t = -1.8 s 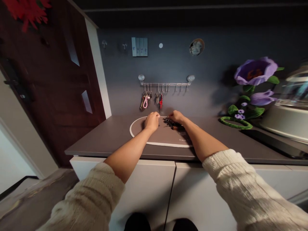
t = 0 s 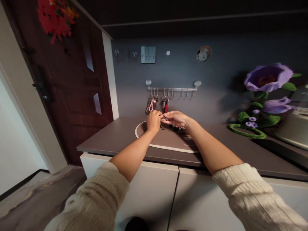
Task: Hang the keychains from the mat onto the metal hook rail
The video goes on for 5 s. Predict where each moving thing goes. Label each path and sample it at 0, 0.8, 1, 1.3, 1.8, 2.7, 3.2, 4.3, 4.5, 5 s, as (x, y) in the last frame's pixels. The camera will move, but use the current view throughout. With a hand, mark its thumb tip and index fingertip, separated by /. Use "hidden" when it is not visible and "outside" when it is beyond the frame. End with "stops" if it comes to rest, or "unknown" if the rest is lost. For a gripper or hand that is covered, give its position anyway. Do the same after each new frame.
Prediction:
small silver keys on a ring: (162, 121) (161, 121) (161, 121) (162, 119) (172, 106) (171, 102) stops
right hand: (164, 116)/(164, 116) (162, 116)/(163, 116) (162, 116)/(163, 116) (164, 114)/(165, 114) (170, 102)/(172, 104) (172, 98)/(173, 97) (173, 102)/(174, 101) (173, 124)/(170, 124) stops

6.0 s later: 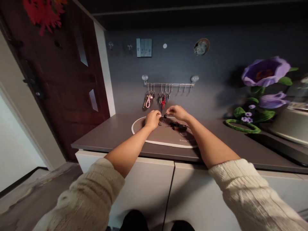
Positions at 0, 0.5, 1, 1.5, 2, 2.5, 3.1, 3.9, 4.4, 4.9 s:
small black-headed keys on a ring: (165, 116) (161, 117) (160, 113) (163, 111) (171, 102) (173, 96) stops
left hand: (160, 115)/(161, 116) (161, 113)/(162, 114) (159, 110)/(160, 111) (161, 110)/(162, 112) (159, 113)/(160, 116) (155, 113)/(157, 114) (152, 112)/(154, 113) (149, 112)/(152, 113) stops
right hand: (167, 113)/(167, 115) (162, 113)/(163, 113) (161, 111)/(163, 112) (163, 108)/(165, 109) (172, 99)/(175, 100) (176, 93)/(175, 92) (175, 94)/(175, 93) (174, 100)/(173, 98) (157, 120)/(158, 119) (158, 121)/(157, 121)

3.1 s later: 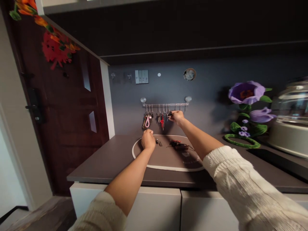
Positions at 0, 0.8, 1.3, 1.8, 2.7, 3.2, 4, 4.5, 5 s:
bunch of keys on a large ring: (158, 142) (158, 142) (155, 141) (155, 140) (157, 136) stops
right hand: (171, 113)/(171, 112) (171, 119)/(170, 117) (157, 139)/(158, 139) (157, 141)/(157, 141) (160, 132)/(160, 133) (161, 129)/(161, 132) (163, 132)/(163, 132) (157, 133)/(157, 131) (157, 129)/(158, 130)

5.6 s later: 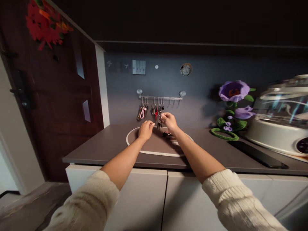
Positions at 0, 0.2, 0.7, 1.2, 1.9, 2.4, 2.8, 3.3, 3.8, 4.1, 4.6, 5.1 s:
bunch of keys on a large ring: (160, 121) (166, 116) (170, 110) (170, 112) stops
left hand: (153, 124)/(154, 126) (154, 124)/(154, 126) (154, 125)/(154, 127) (154, 125)/(154, 127) (157, 128)/(158, 129) (161, 132)/(161, 133) (160, 133)/(161, 134) (160, 133)/(161, 133) (160, 130)/(161, 131) (162, 128)/(163, 129) stops
right hand: (160, 113)/(162, 116) (167, 109)/(168, 112) (171, 102)/(172, 104) (169, 104)/(170, 108) (172, 113)/(171, 116) (172, 130)/(172, 132) (169, 133)/(170, 133) (170, 131)/(169, 131) (170, 127)/(170, 128) (168, 126)/(169, 128) stops

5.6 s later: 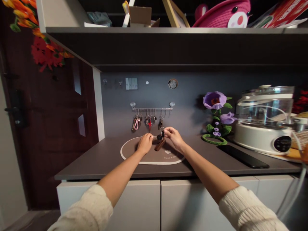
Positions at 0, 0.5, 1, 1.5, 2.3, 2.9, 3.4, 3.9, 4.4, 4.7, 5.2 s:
black car key with brown leather strap: (160, 140) (166, 124) (168, 122) (169, 122) (166, 123) stops
keychain with thin red-orange tag: hidden (161, 141) (161, 141) (161, 141) (161, 141) (158, 140) (157, 141) (154, 140) (153, 139) (154, 140) (160, 133)
right hand: (164, 130)/(165, 131) (167, 117)/(169, 118) (169, 112)/(169, 114) (169, 114)/(168, 116) (169, 119)/(169, 118) (159, 139)/(158, 140) (159, 140)/(158, 140) (156, 139)/(156, 140) (154, 137)/(154, 139) (154, 136)/(155, 138) (162, 129)/(162, 130)

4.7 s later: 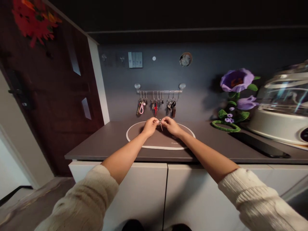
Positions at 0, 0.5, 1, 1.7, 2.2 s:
keychain with thin red-orange tag: (161, 125) (168, 118) (181, 104) stops
left hand: (158, 122)/(159, 123) (158, 123)/(158, 125) (158, 127)/(159, 129) stops
right hand: (162, 122)/(162, 123) (170, 114)/(170, 116) (183, 101)/(183, 100) (179, 100)/(180, 101) (181, 108)/(182, 108)

